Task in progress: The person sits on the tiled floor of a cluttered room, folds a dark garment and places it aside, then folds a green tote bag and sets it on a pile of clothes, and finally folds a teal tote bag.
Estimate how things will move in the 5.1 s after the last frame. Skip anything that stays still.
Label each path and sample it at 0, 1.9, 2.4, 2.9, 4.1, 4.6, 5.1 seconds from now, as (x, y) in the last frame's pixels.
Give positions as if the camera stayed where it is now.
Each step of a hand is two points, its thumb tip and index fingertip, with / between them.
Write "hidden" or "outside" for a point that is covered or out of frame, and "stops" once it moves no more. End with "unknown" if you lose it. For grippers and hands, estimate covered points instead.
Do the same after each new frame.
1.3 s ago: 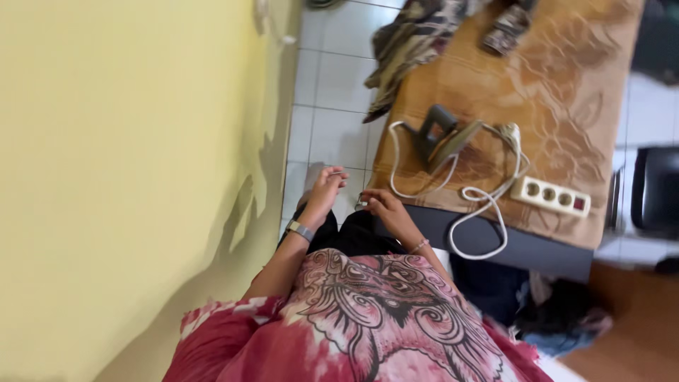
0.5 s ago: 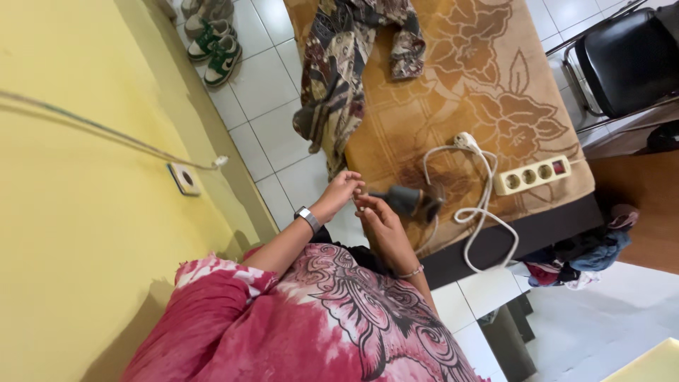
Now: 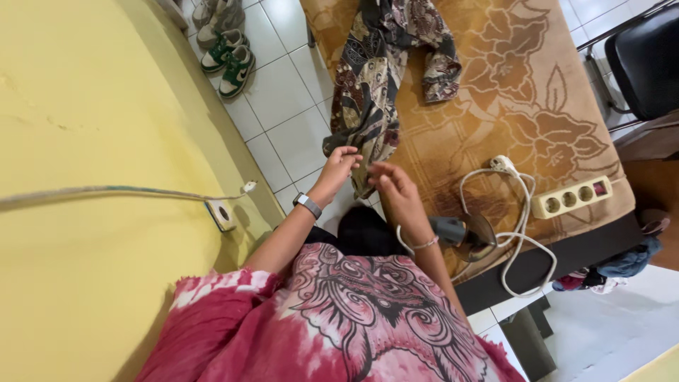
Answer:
patterned batik shirt: (373, 80) outside (451, 52) (416, 41) (364, 50) (455, 26) (462, 24)
left hand: (354, 156)/(356, 149) outside unknown
right hand: (384, 177)/(377, 166) (571, 132)/(565, 136) (646, 140)/(641, 140) (525, 110)/(520, 113) (389, 75)/(401, 79) unknown

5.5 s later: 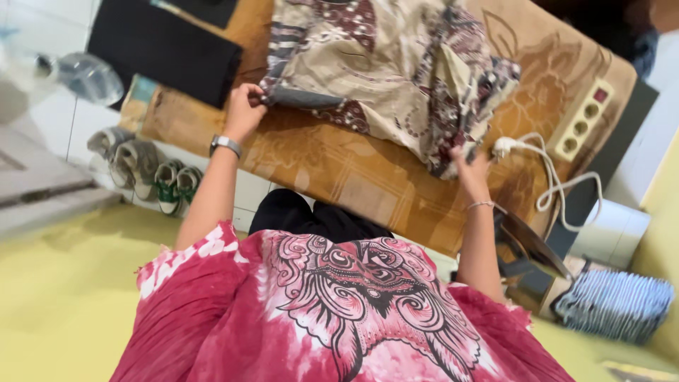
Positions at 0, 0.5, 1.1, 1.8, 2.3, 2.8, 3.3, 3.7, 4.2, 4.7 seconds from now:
patterned batik shirt: (387, 69) (352, 46) (240, 43) hidden hidden hidden hidden hidden hidden hidden
left hand: (269, 99)/(265, 84) (202, 169)/(203, 164) (82, 221)/(85, 216) outside outside outside outside outside outside outside
right hand: (452, 144)/(467, 139) (321, 92)/(326, 57) (88, 160)/(53, 135) outside outside outside outside outside outside outside

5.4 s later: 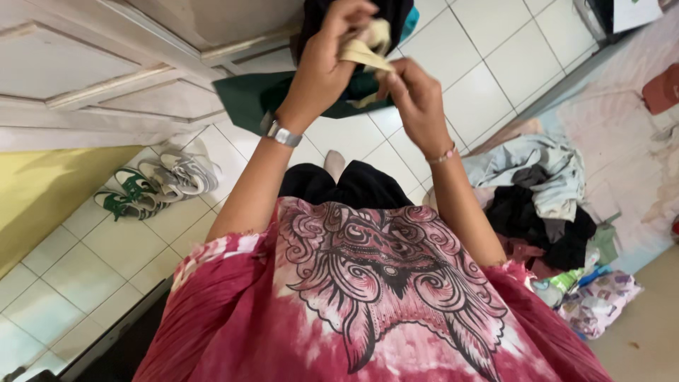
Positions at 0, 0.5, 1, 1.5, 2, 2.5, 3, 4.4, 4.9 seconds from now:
green smiley tote bag: (281, 101) (412, 131) (395, 154) (307, 123) (316, 152) (347, 109) (348, 125) (293, 151) (320, 130)
navy blue garment: hidden hidden hidden hidden (360, 150) (503, 152) (558, 168) (352, 84) (468, 91)
left hand: (365, 37)/(368, 7) (427, 157)/(459, 78) (411, 217)/(477, 123) (397, 255)/(454, 153) (380, 232)/(389, 85) (373, 224)/(365, 81) (391, 203)/(402, 97) (244, 130)/(229, 104) (242, 120)/(221, 92)
right hand: (393, 74)/(386, 77) (412, 183)/(412, 175) (406, 191)/(407, 170) (335, 130)/(341, 93) (370, 140)/(360, 127) (523, 162)/(519, 119) (555, 166)/(546, 129) (500, 44)/(493, 35) outside

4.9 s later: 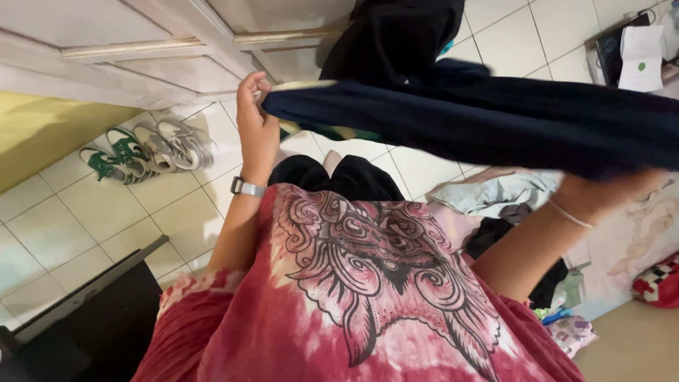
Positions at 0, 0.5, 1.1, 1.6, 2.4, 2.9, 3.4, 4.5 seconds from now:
green smiley tote bag: (329, 127) (357, 129) (281, 121) (267, 131) (243, 142) (225, 150) (189, 176) outside
navy blue garment: (477, 122) (439, 125) (389, 129) (338, 130) hidden hidden hidden outside
black garment: (393, 40) (393, 40) (393, 40) (382, 53) (317, 110) (280, 107) (151, 148) outside
left hand: (275, 103)/(264, 75) (293, 140)/(284, 113) (365, 147)/(365, 101) (318, 124)/(316, 122) (291, 119)/(293, 104) (294, 146)/(292, 113) (148, 179)/(122, 159) (33, 302)/outside

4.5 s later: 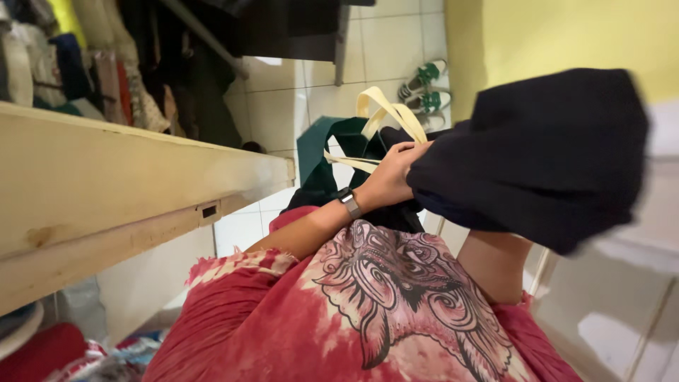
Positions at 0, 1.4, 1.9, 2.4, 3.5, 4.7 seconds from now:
green smiley tote bag: (334, 149) (409, 18) (366, 1) (322, 12) (308, 84) (327, 257)
navy blue garment: (451, 202) outside outside outside outside hidden
black garment: (541, 154) outside outside outside outside hidden
left hand: (433, 187)/(442, 142) (495, 3)/outside (364, 39)/(350, 18) (310, 31)/(303, 32) (240, 201)/(223, 177) (365, 292)/(341, 304)
right hand: (548, 137)/(544, 110) (472, 51)/(470, 36) outside outside (365, 55)/(361, 50) (342, 286)/(350, 272)

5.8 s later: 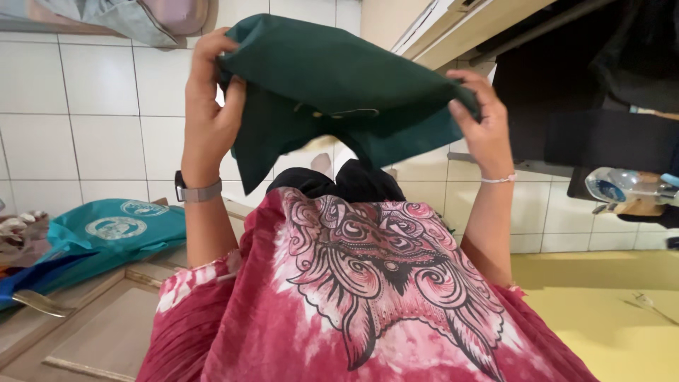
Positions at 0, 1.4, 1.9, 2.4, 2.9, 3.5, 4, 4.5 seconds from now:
green smiley tote bag: (339, 95) (184, 107) (223, 128) (245, 64) outside outside outside outside
left hand: (243, 82)/(234, 57) (44, 126)/(65, 111) (75, 140)/(66, 138) (137, 105)/(142, 109) (120, 56)/(115, 46) (63, 71)/(55, 59) (84, 55)/(67, 37) (24, 2)/outside
right hand: (450, 106)/(455, 90) (331, 111)/(340, 54) (348, 62)/(360, 55) outside outside outside outside outside

